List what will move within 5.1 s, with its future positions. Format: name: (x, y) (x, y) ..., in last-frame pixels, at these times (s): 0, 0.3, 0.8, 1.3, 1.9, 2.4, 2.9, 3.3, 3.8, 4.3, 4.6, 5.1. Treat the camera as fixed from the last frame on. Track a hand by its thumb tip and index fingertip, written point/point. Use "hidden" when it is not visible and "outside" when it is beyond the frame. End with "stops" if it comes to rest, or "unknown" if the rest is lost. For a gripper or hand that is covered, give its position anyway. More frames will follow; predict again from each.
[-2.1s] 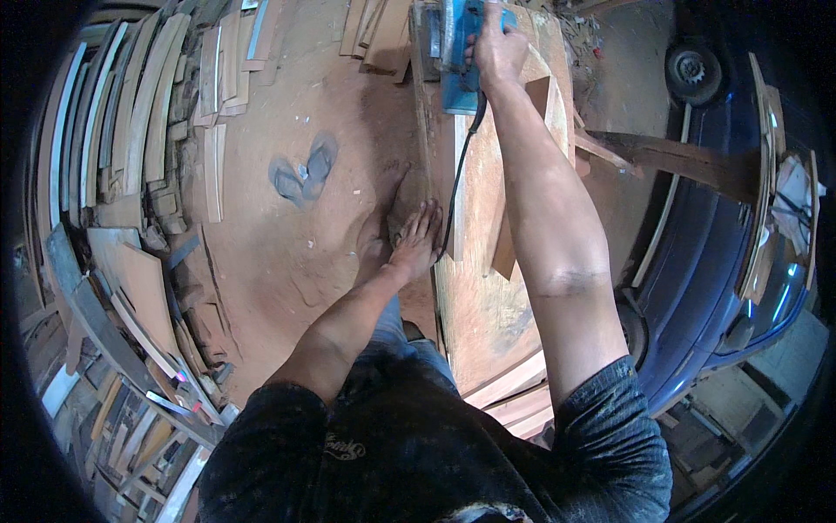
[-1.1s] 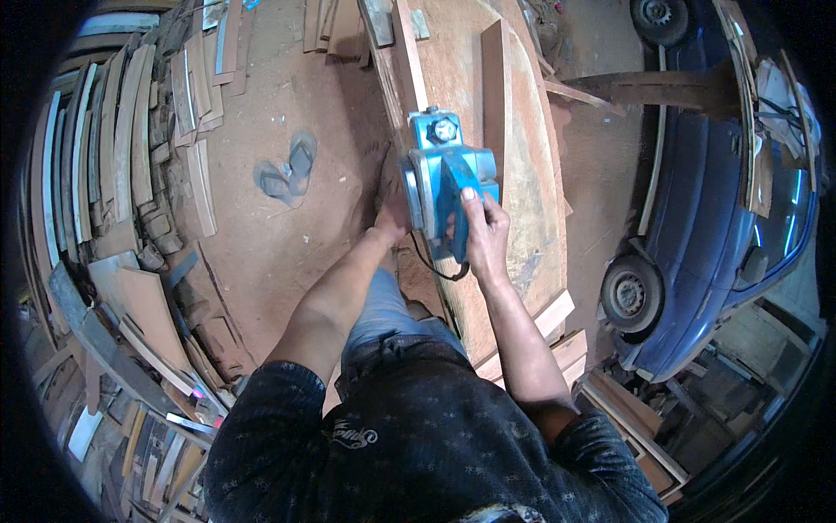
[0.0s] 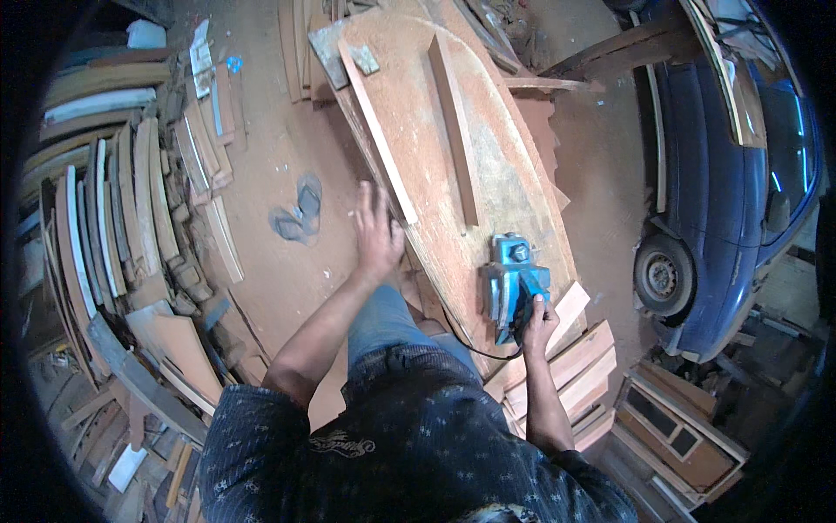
blue electric hand planer: (515, 284) (515, 265) (521, 266) stops
reddish wooden board: (456, 128) (450, 120) (469, 135) (466, 129) (538, 270) (392, 344) (347, 259) (389, 143) (386, 106) stops
left hand: (394, 225)/(378, 188) (463, 181)/(472, 176) (509, 210)/(513, 190) (351, 301)/(347, 280) (419, 289)/(398, 205) (395, 342)/(399, 316) (380, 330)/(406, 325) (372, 201)/(354, 178) (413, 155)/(387, 147) unknown
right hand: (537, 297)/(529, 312) (537, 281)/(527, 285) (516, 278)/(529, 267) (481, 217)/(495, 209) (616, 296)/(637, 283) outside/(455, 438) (414, 351)/(406, 308) (437, 251)/(444, 228) (403, 198)/(413, 171) (401, 198)/(412, 166) (395, 188)/(407, 157) (394, 183)/(405, 154)

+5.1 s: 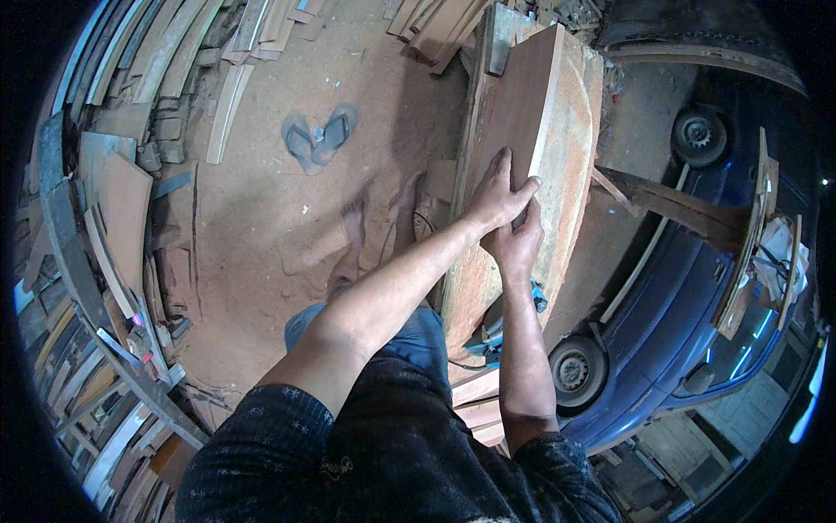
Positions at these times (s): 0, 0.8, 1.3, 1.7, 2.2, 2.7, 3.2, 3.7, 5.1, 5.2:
reddish wooden board: (494, 128) (491, 141) (487, 146) (486, 148) (486, 149) (485, 148) (483, 144) (494, 143) (497, 131) (499, 127)
reddish wooden board: (525, 124) (524, 132) (523, 133) (523, 135) (523, 136) (523, 134) (513, 135) (510, 132) (506, 127) (508, 123)
left hand: (538, 181)/(501, 149) (540, 182)/(502, 149) (538, 192)/(500, 155) (538, 194)/(499, 157) (538, 192)/(499, 159) (537, 194)/(498, 157) (491, 206)/(463, 178) (286, 199)/(270, 189) (519, 180)/(528, 160) (520, 180)/(528, 160)
right hand: (507, 205)/(530, 188) (480, 234)/(496, 231) (475, 241)/(490, 237) (479, 239)/(493, 235) (478, 241)/(491, 237) (478, 239)/(490, 236) (464, 254)/(479, 251) (467, 287)/(472, 284) (453, 228)/(465, 221) (457, 229)/(466, 222)

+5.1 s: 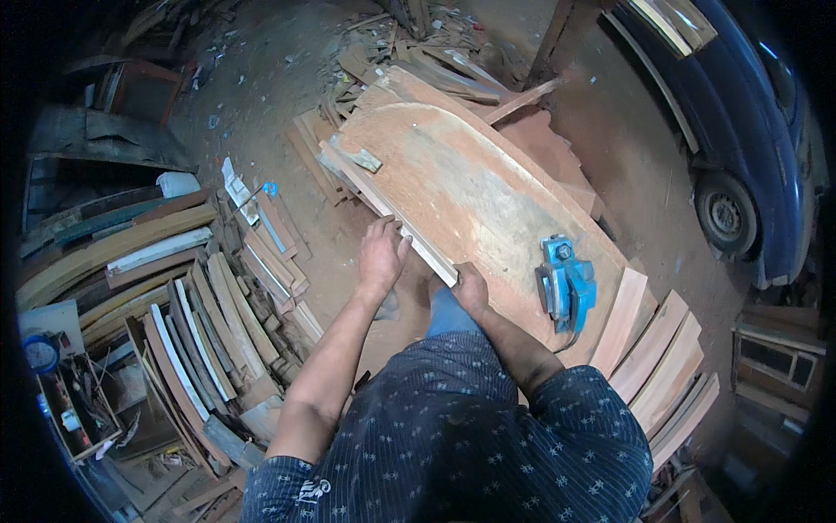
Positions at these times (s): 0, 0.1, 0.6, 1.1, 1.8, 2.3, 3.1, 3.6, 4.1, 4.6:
reddish wooden board: (391, 217) (389, 214) (383, 202) (349, 185) (342, 169) stops
reddish wooden board: (391, 209) (388, 207) (384, 169) (345, 141) (348, 123) (356, 117) stops
left hand: (407, 238)/(397, 224) (408, 238)/(398, 224) (354, 155)/(349, 152) (314, 130)/(317, 126) (312, 110)/(313, 108) (315, 106)/(315, 107) stops
right hand: (451, 280)/(454, 267) (453, 278)/(456, 267) (420, 228)/(438, 227) (372, 200)/(395, 196) (353, 166)/(375, 160) (341, 152)/(366, 141) (334, 147)/(362, 140) (333, 145)/(359, 143) (343, 143)/(364, 128) (343, 148)/(350, 141)

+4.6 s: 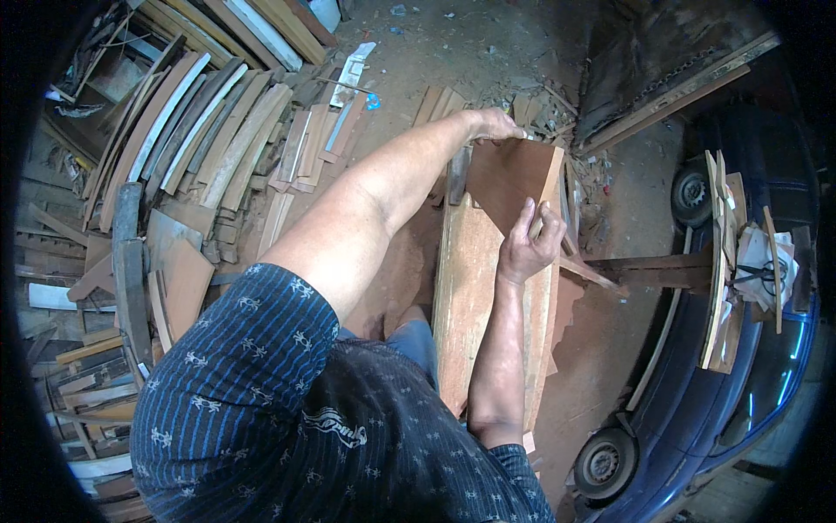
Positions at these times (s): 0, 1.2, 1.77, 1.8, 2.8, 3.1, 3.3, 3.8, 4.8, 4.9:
reddish wooden board: (500, 200) (507, 207) (507, 207) (505, 207) (465, 263) (464, 243) (464, 242) (462, 250) (469, 300) (469, 300)
reddish wooden board: (517, 165) (517, 166) (516, 167) (516, 167) (411, 245) (424, 240) (445, 230) (457, 236) (498, 255) (497, 251)
left hand: (526, 136)/(517, 135) (527, 145)/(514, 137) (526, 146)/(514, 142) (526, 146)/(514, 143) (400, 226)/(409, 237) (413, 212)/(441, 232) (448, 197)/(481, 214) (461, 203)/(491, 222) (504, 265)/(506, 213) (503, 242)/(505, 204)
right hand: (531, 205)/(541, 209) (522, 218)/(536, 222) (522, 219)/(536, 223) (522, 219)/(536, 224) (447, 340)/(456, 340) (446, 314)/(458, 315) (445, 313)/(457, 314) (442, 322)/(455, 318) (489, 346)/(498, 311) (489, 354)/(489, 319)

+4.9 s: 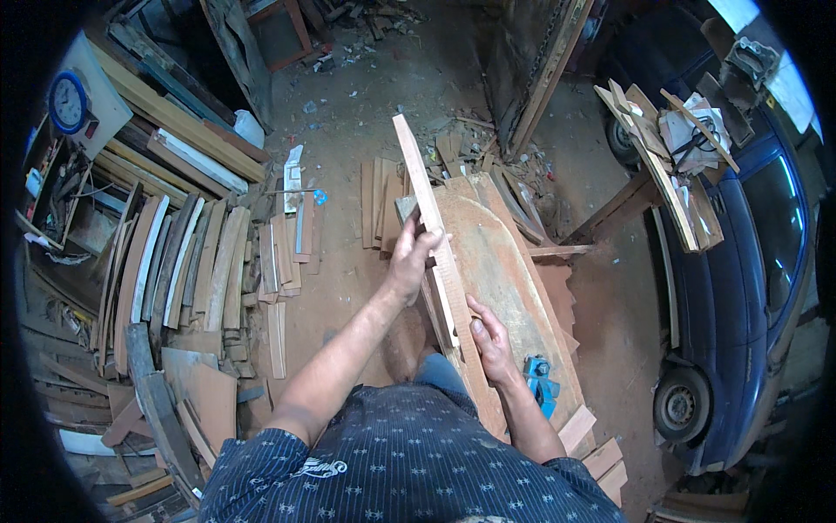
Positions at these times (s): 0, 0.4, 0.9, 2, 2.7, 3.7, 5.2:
blue electric hand planer: (539, 386) (539, 386) (539, 386) (539, 386) (539, 386) (539, 386) (521, 391)
reddish wooden board: (439, 290) (439, 290) (439, 290) (442, 277) (435, 247) (435, 227) (427, 271)
reddish wooden board: (439, 243) (427, 286) (420, 281) (369, 318) (336, 363) (343, 366) (321, 364)
left hand: (436, 231)/(433, 210) (383, 232)/(425, 244) (370, 236)/(413, 243) (339, 269)/(376, 276) (300, 332)/(332, 333) (310, 329)/(337, 330) (302, 323)/(329, 333)
right hand: (472, 321)/(465, 301) (470, 303)/(453, 284) (466, 291)/(448, 276) (451, 341)/(459, 333) (446, 286)/(455, 286) (439, 242)/(449, 238) (527, 397)/(525, 399)

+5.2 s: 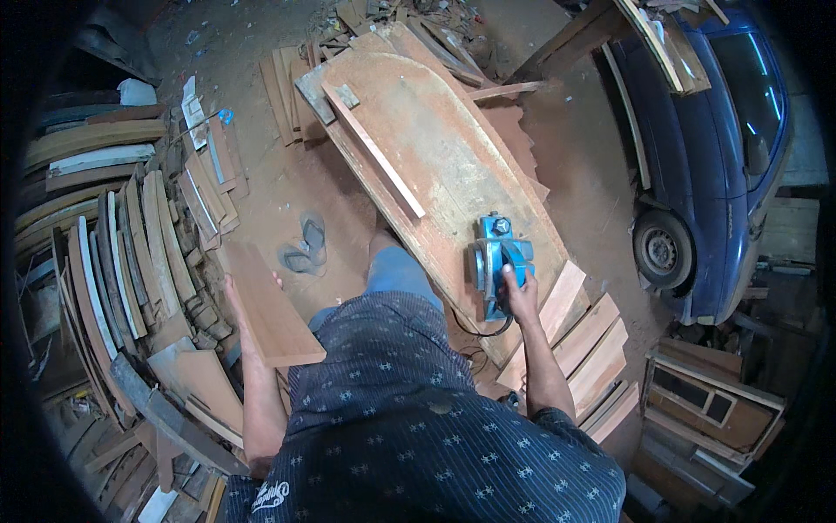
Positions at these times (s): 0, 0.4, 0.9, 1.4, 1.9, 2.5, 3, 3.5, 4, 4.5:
blue electric hand planer: (499, 261) (448, 255) (412, 213) (368, 165) (312, 89) (331, 111) (402, 205) (460, 263) (498, 257) (484, 252)
reddish wooden board: (268, 309) (263, 320) (263, 321) (263, 319) (265, 344) (262, 337) (280, 330) (280, 320) (257, 253) (321, 168)
left hand: (229, 275)/(262, 268) (224, 289)/(256, 281) (220, 296)/(252, 286) (220, 303)/(250, 290) (224, 331)/(249, 315) (217, 321)/(244, 301) (236, 311)/(266, 296) (232, 297)/(263, 280) (205, 235)/(239, 195) (299, 157)/(278, 157)
right hand: (508, 267)/(506, 269) (464, 268)/(463, 265) (435, 226)/(438, 235) (398, 172)/(402, 188) (325, 63)/(333, 85) (346, 87)/(353, 107) (431, 203)/(426, 215) (493, 266)/(488, 277) (523, 245)/(519, 255) (388, 226)/(388, 199)

